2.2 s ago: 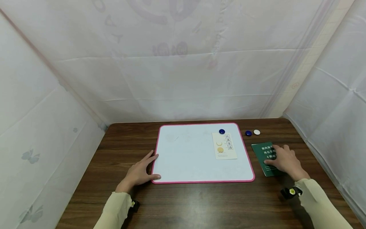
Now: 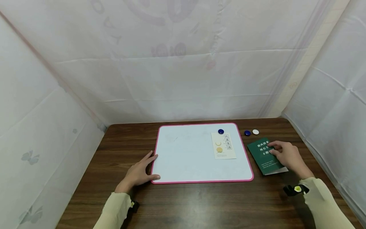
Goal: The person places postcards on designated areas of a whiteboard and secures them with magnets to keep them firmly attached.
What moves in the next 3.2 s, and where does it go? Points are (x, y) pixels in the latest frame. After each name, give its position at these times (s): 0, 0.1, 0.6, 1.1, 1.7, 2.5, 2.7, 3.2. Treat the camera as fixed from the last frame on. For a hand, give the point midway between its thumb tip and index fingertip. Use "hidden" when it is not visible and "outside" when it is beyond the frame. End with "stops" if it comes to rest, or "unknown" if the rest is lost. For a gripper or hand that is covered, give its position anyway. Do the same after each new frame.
green postcard: (266, 156) (265, 156) (264, 153) (260, 150) (254, 146) (241, 142) (238, 141) (229, 140)
right hand: (265, 149) (265, 149) (264, 146) (260, 143) (253, 140) (242, 136) (239, 135) (230, 133)

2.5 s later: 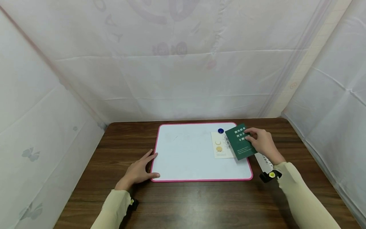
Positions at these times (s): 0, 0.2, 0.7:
green postcard: (241, 142) (238, 141) (229, 139)
right hand: (242, 135) (239, 135) (230, 132)

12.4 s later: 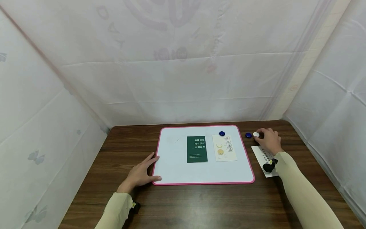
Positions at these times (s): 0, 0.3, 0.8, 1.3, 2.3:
white round magnet: (256, 134) (256, 134) (256, 134) (254, 133) (244, 129)
right hand: (252, 135) (253, 135) (252, 134) (251, 133) (240, 130)

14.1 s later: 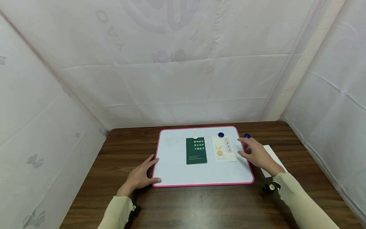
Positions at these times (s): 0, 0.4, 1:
right hand: (234, 147) (241, 148) (250, 150)

